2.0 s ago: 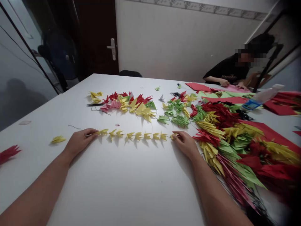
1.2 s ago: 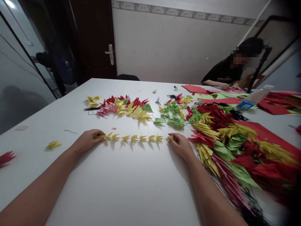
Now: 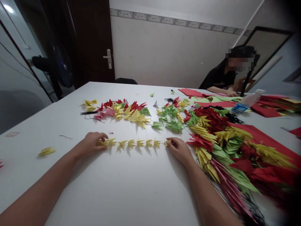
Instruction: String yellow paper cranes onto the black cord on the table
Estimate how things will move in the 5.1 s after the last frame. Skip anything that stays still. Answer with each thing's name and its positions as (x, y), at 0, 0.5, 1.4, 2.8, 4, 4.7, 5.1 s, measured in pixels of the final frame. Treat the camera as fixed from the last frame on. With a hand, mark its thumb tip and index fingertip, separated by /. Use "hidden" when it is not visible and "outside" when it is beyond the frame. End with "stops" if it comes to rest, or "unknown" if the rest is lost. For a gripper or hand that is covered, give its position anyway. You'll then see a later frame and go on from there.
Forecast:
yellow paper cranes strung on black cord: (131, 144) (131, 144) (129, 142) (130, 143) (121, 142) (125, 143) (126, 143)
left hand: (107, 146)/(107, 140) (116, 140)/(113, 143) (121, 142)/(121, 145) (136, 145)/(138, 137) (148, 145)/(151, 138) (151, 140)/(157, 138) (166, 145)/(164, 141)
right hand: (168, 142)/(166, 140) (168, 141)/(166, 140) (167, 141)/(165, 140) (168, 139)/(166, 138) (168, 138)/(166, 138) (171, 146)/(170, 146) (171, 144)/(169, 144)

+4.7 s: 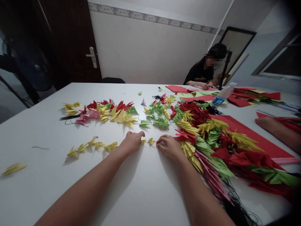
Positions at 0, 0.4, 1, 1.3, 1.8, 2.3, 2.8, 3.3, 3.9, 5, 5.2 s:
yellow paper cranes strung on black cord: (111, 147) (112, 147) (123, 149) (117, 146) (102, 146) (113, 147) (115, 146) (113, 146) (114, 146) (122, 146) (121, 147)
left hand: (138, 141)/(144, 137) (152, 144)/(151, 140) (130, 147)/(130, 137) (70, 159)/(68, 149) (74, 155)/(77, 147) (69, 153)/(74, 147) (71, 154)/(76, 152) (70, 157)/(80, 150) (76, 159)/(79, 147) (73, 156)/(79, 151) (72, 156)/(78, 151)
right hand: (158, 144)/(157, 144) (158, 142)/(156, 143) (161, 139)/(160, 140) (165, 137)/(164, 136) (91, 145)/(94, 142) (85, 150)/(86, 149) (85, 149)/(84, 150) (82, 150)/(80, 151) (81, 151)/(79, 152) (93, 150)/(89, 150) (89, 148)/(86, 150)

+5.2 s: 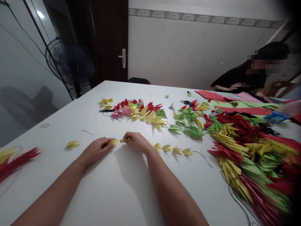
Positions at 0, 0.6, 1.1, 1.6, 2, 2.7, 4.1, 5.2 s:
yellow paper cranes strung on black cord: (154, 146) (153, 147) (153, 146) (152, 145) (151, 145) (150, 145) (151, 145) (145, 145)
left hand: (114, 144)/(116, 141) (114, 145)/(116, 140) (113, 145)/(116, 140) (114, 144)/(116, 140) (115, 146)/(116, 141) (117, 144)/(118, 134) (118, 150)/(121, 143) (103, 150)/(102, 153)
right hand: (126, 141)/(123, 142) (123, 137)/(121, 139) (122, 138)/(124, 138) (121, 141)/(119, 139) (120, 140)/(119, 139) (121, 138)/(118, 138) (127, 141)/(123, 141) (116, 145)/(115, 144)

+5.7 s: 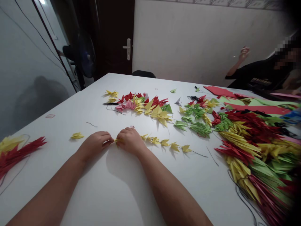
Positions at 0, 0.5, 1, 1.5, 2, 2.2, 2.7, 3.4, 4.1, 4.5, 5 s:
yellow paper cranes strung on black cord: (149, 139) (149, 140) (154, 140) (167, 146) stops
left hand: (112, 141)/(112, 144) (112, 140)/(112, 143) (118, 144)/(119, 147) (135, 154)/(137, 156) (140, 164)/(143, 152) (142, 161)/(145, 155) (141, 160)/(144, 156) (141, 160)/(142, 156) (139, 158)/(140, 155) (141, 160)/(142, 155) (141, 157)/(142, 156)
right hand: (118, 142)/(117, 141) (116, 142)/(116, 139) (131, 141)/(128, 140) (149, 156)/(148, 156) (148, 157)/(147, 158) stops

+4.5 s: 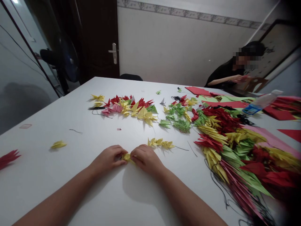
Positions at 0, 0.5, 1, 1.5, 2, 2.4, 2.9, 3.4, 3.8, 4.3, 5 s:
yellow paper cranes strung on black cord: (150, 143) (151, 142) (151, 143) (153, 142) (152, 142) (152, 142) (139, 154) (135, 154) (147, 149) (146, 150) (143, 148)
left hand: (127, 161)/(128, 156) (127, 158)/(128, 157) (129, 160)/(131, 156) (127, 158)/(128, 155) (126, 158)/(127, 156) (126, 158)/(127, 157) (118, 153)/(119, 152) (116, 157)/(118, 145) (135, 162)/(137, 146) (133, 153)/(135, 150) (119, 149)/(121, 144)
right hand: (133, 156)/(132, 159) (135, 157)/(133, 159) (133, 158)/(131, 158) (134, 155)/(133, 158) (139, 153)/(138, 157) (141, 154)/(138, 157) (139, 158)/(136, 151) (134, 159)/(132, 151) (173, 137)/(169, 133) (179, 147)/(177, 149) (189, 143)/(188, 144)

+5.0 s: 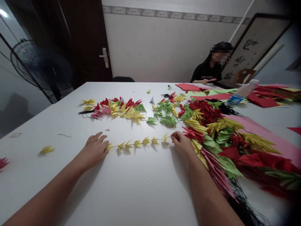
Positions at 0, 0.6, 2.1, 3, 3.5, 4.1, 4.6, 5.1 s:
yellow paper cranes strung on black cord: (128, 146) (129, 145) (118, 147) (123, 151) (112, 150) (105, 153) (108, 151) (107, 148)
left hand: (105, 148)/(108, 144) (135, 144)/(135, 145) (153, 141)/(154, 141) (122, 148)/(125, 135) (92, 147)/(95, 143) (98, 149)/(97, 149) (96, 149)/(99, 148) (94, 148)/(97, 148)
right hand: (172, 137)/(171, 138) (171, 138)/(171, 139) (172, 137)/(171, 138) (172, 142)/(171, 143) (134, 140)/(134, 141) (106, 154)/(105, 153) (106, 151)/(104, 151) (107, 148)/(105, 148)

